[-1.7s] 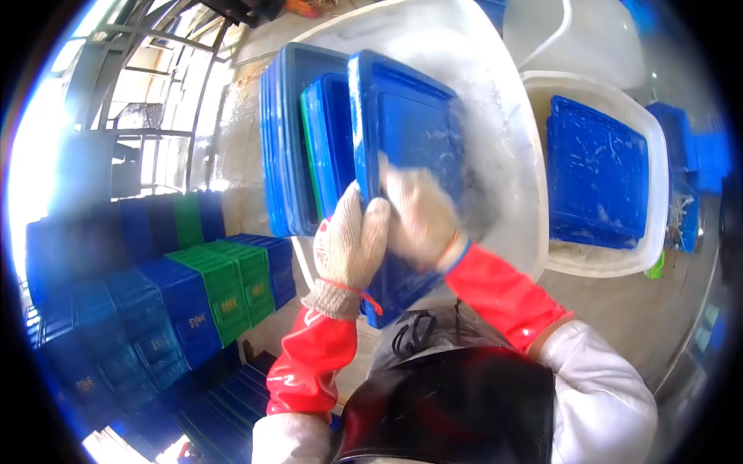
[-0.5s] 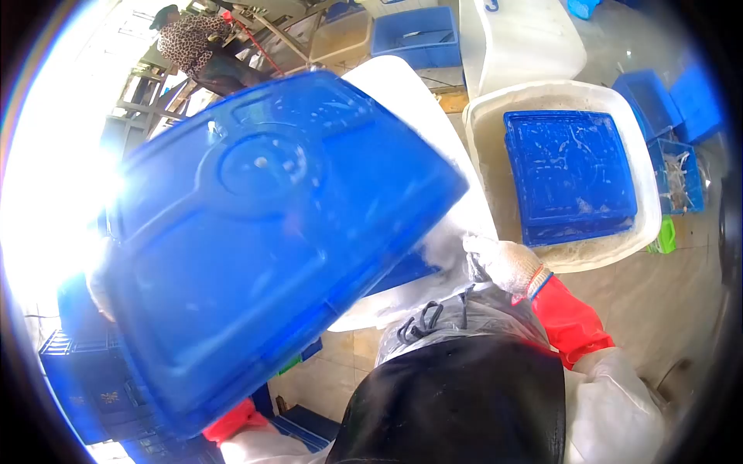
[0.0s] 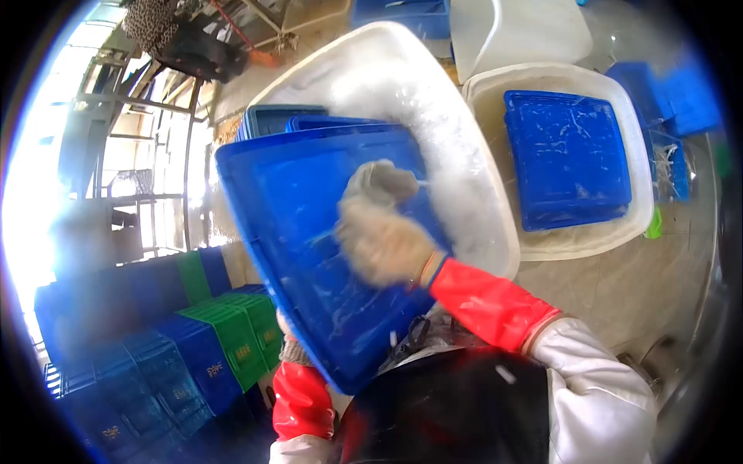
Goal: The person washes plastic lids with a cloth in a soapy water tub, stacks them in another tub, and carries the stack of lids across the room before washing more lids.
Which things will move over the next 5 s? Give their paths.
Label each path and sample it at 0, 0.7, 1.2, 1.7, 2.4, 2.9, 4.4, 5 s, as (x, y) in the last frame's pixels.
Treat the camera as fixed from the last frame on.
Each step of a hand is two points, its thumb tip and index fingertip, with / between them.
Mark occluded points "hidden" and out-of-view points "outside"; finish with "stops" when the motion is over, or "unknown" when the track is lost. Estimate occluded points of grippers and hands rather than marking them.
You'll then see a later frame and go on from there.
grey washing cloth: (378, 191) (296, 230) (449, 256) (486, 256) (481, 255) (405, 245) (452, 258) (471, 265)
blue plastic lid: (325, 238) (338, 256) (262, 243) (526, 157) (561, 142) stops
bright blue plastic lid: (331, 123) (331, 123) (331, 123) (331, 123) (346, 202) (360, 196) (263, 288) (329, 232)
left hand: (279, 264)/(296, 240) (270, 279)/(267, 260) (195, 395)/(155, 332) (545, 198)/(570, 186) (296, 129)/(310, 106) (352, 212)/(314, 172) (233, 420)/(177, 355) (220, 249)/(218, 210)
right hand: (367, 252)/(354, 226) (270, 205)/(276, 193) (454, 251)/(447, 244) (463, 267)/(454, 252) (468, 265)/(465, 255) (412, 235)/(398, 220) (452, 251)/(453, 251) (464, 266)/(439, 256)

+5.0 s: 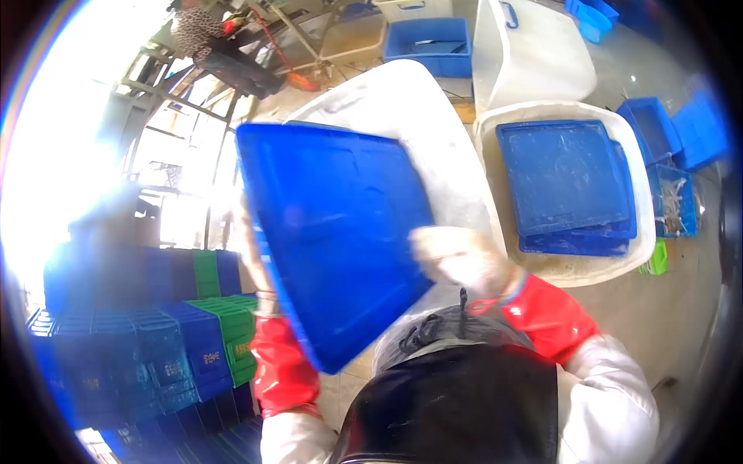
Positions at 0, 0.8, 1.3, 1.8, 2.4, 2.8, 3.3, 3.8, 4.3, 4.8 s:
grey washing cloth: (447, 264) (360, 239) (441, 250) (460, 275) (462, 269) (462, 273) (459, 275) (456, 269) (397, 213) (381, 257)
bright blue plastic lid: (337, 232) (370, 205) (292, 262) (530, 184) (561, 180) stops
teal-blue plastic lid: (314, 171) (314, 171) (314, 171) (314, 171) (379, 206) (374, 206) (365, 215) (347, 221) (356, 211) (351, 200)
left hand: (248, 225)/(250, 197) (311, 226)/(319, 221) (223, 308)/(216, 281) (499, 242)/(542, 220) (337, 155)/(341, 141) (359, 139)/(360, 119) (334, 152)/(342, 143) (359, 197)/(353, 168) (333, 241)/(354, 236) (331, 233)/(354, 225)
right hand: (441, 264)/(421, 254) (330, 282)/(321, 245) (434, 240)/(431, 238) (452, 278)/(454, 275) (450, 272)/(455, 273) (453, 277)/(458, 275) (452, 278)/(460, 273) (453, 263)/(450, 258) (381, 237)/(376, 226) (357, 246)/(358, 230)

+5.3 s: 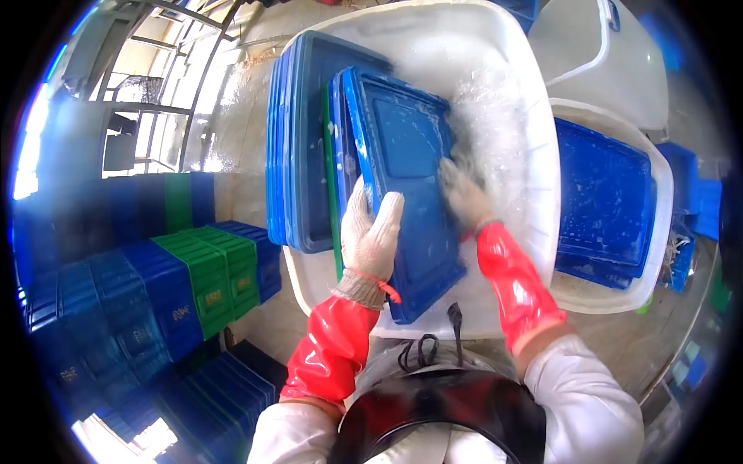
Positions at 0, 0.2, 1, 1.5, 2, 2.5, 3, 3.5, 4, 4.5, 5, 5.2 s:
grey washing cloth: (459, 183) (443, 247) (460, 219) (530, 308) (398, 240) (416, 238) (451, 181) (474, 234) (496, 296) (490, 289) (452, 258) (431, 193)
teal-blue plastic lid: (406, 186) (411, 174) (297, 341) (335, 375) (370, 172) (383, 162) (294, 252) (625, 315) (607, 194) stops
dark blue plastic lid: (345, 145) (345, 145) (345, 145) (345, 145) (345, 145) (345, 145) (345, 145) (345, 145) (345, 145) (403, 201) (419, 191) (377, 220)
left hand: (396, 198)/(385, 180) (398, 197)/(381, 182) (266, 433)/(238, 392) (80, 339)/(51, 310) (280, 231)/(311, 219) (326, 187)/(330, 179) (229, 342)/(221, 302) outside/(607, 463) (534, 159)/(555, 135) (348, 85)/(372, 69) (383, 267)/(362, 217) (348, 273)/(339, 232)
right hand: (443, 181)/(440, 160) (424, 248)/(416, 225) (442, 232)/(436, 218) (540, 297)/(525, 283) (328, 292)/(311, 261) (383, 250)/(395, 229) (434, 189)/(435, 169) (487, 291)/(487, 286) (474, 308)/(488, 300) (486, 296)/(488, 291) (388, 262)/(375, 225) (404, 232)/(414, 193)

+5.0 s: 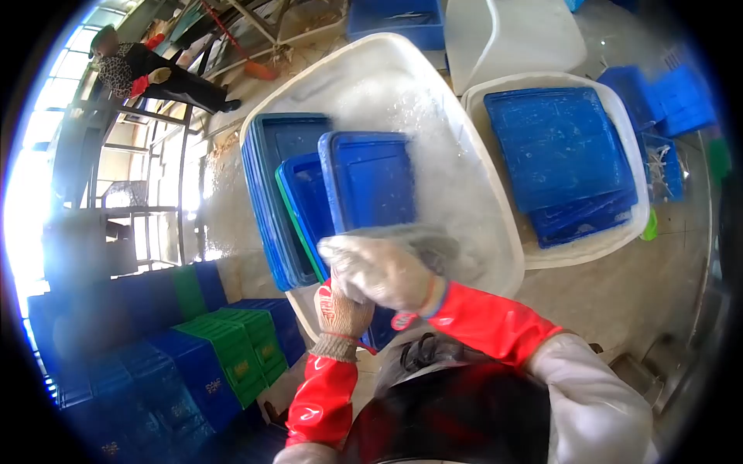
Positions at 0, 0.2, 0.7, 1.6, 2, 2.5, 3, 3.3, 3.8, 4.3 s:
grey washing cloth: (406, 246) (391, 210) (375, 266) (442, 265) (501, 282) (374, 230) (335, 249) (360, 211) (457, 269) (483, 275)
dark blue plastic lid: (371, 209) (345, 241) (312, 225) (272, 290) (278, 262) (319, 258) (294, 231) (298, 285) (253, 187) (705, 267)
left hand: (366, 279)/(334, 243) (336, 288)/(320, 259) (314, 246)/(299, 232) (240, 433)/(177, 392) (144, 340)/(114, 315) (280, 303)/(299, 288) (301, 273)/(302, 261) (258, 347)/(255, 326) outside/(230, 414) (522, 191)/(549, 183)
right hand: (355, 265)/(339, 241) (380, 249)/(378, 216) (337, 313)/(329, 269) (452, 255)/(450, 250) (499, 259)/(486, 258) (364, 248)/(349, 233) (305, 274)/(301, 247) (336, 175)/(338, 167) (453, 269)/(451, 260) (465, 294)/(471, 283)

